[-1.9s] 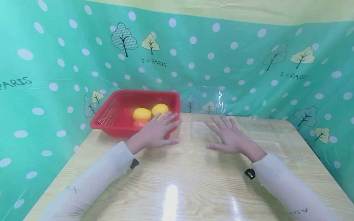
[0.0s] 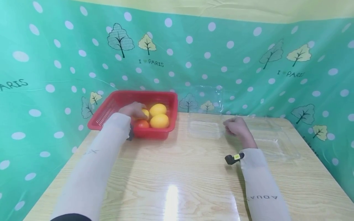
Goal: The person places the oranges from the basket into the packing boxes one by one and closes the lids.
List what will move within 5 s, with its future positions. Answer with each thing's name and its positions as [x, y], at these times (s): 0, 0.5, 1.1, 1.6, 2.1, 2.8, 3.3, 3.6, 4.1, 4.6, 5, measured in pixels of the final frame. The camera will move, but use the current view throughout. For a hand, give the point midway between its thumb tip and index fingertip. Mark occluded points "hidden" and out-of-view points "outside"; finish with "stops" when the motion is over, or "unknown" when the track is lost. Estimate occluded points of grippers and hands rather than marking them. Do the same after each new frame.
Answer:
yellow orange: [142, 114] [141, 114] [143, 108] [153, 100] [169, 99] [190, 105] [199, 115] [201, 119] [202, 122] [201, 123] [201, 125]
left hand: [144, 114] [144, 114] [145, 108] [155, 98] [172, 98] [194, 104] [203, 114] [206, 118] [205, 121] [205, 121] [204, 118]

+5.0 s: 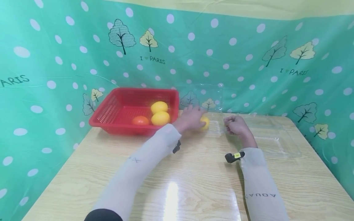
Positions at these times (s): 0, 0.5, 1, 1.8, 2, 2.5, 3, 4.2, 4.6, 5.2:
yellow orange: [160, 119] [160, 119] [160, 119] [163, 118] [163, 119] [163, 118] [163, 115] [165, 105] [172, 101] [192, 102]
left hand: [205, 116] [194, 109] [173, 103] [166, 119] [167, 119] [168, 117] [167, 117] [167, 106] [175, 101] [195, 102]

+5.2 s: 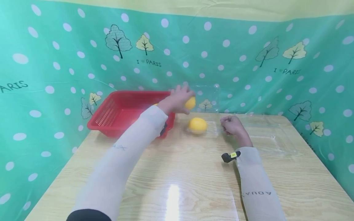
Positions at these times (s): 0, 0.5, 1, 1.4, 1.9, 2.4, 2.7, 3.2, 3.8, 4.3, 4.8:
yellow orange: [188, 103] [204, 110] [213, 116] [217, 120] [217, 123] [217, 123] [215, 123] [215, 123] [214, 125] [214, 125] [212, 122]
left hand: [191, 103] [207, 111] [214, 117] [216, 120] [222, 125] [218, 123] [220, 124] [219, 124] [214, 127] [216, 126] [212, 111]

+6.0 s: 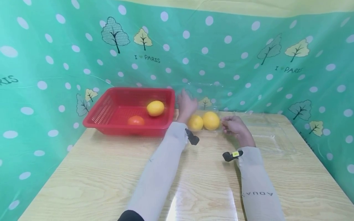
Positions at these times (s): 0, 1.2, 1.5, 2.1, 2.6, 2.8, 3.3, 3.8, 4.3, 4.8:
left hand: [188, 92] [190, 94] [189, 99] [189, 113] [188, 118] [189, 120] [188, 127] stops
right hand: [220, 121] [221, 121] [221, 121] [223, 118] [223, 119] [223, 121] [224, 128] [224, 131] [219, 132] [221, 129]

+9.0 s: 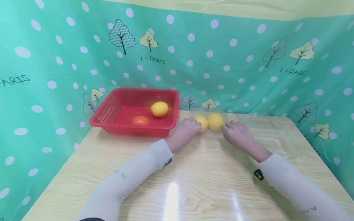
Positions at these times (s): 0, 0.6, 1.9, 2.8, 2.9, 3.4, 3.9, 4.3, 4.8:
yellow orange: [201, 123] [201, 123] [202, 123] [201, 118] [201, 116] stops
yellow orange: [216, 122] [216, 122] [216, 121] [214, 115] stops
clear plastic clamshell box: [209, 122] [209, 122] [208, 122] [208, 116] stops
left hand: [194, 130] [195, 131] [197, 125] [199, 117] stops
right hand: [223, 133] [225, 133] [216, 126] [213, 118] [212, 117] [212, 115] [212, 115] [222, 114] [243, 116]

